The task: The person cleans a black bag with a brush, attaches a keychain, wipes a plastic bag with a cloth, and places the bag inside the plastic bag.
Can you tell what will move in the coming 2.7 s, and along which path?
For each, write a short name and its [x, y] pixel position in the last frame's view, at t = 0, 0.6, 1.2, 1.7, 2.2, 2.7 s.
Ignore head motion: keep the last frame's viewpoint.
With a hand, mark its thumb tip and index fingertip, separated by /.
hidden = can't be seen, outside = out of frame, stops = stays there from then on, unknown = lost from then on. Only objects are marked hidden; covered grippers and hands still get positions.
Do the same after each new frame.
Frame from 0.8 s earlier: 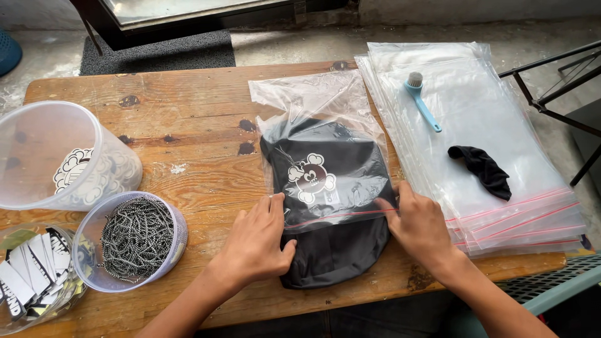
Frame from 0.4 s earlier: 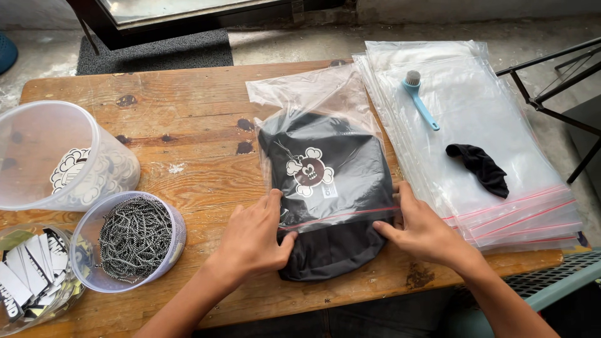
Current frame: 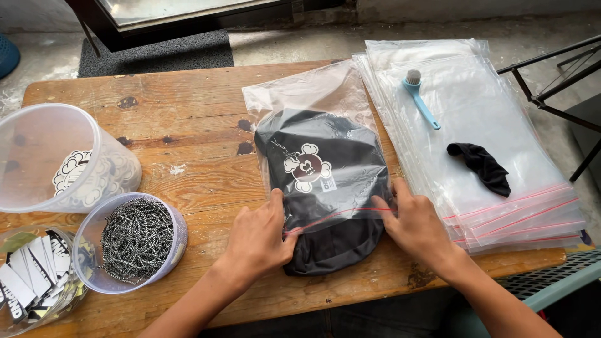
black bag with skull keychain tag: [323, 192] [322, 186] [322, 151] [320, 146] [326, 151] [324, 150]
left hand: [295, 232]/[280, 197] [306, 286]/[292, 201] [289, 229]/[284, 198] [281, 223]/[275, 192] [296, 230]/[289, 196] [282, 234]/[287, 214]
right hand: [375, 200]/[391, 199] [361, 243]/[385, 201] [376, 212]/[392, 212] [387, 203]/[387, 193] [350, 220]/[370, 198] [385, 206]/[382, 205]

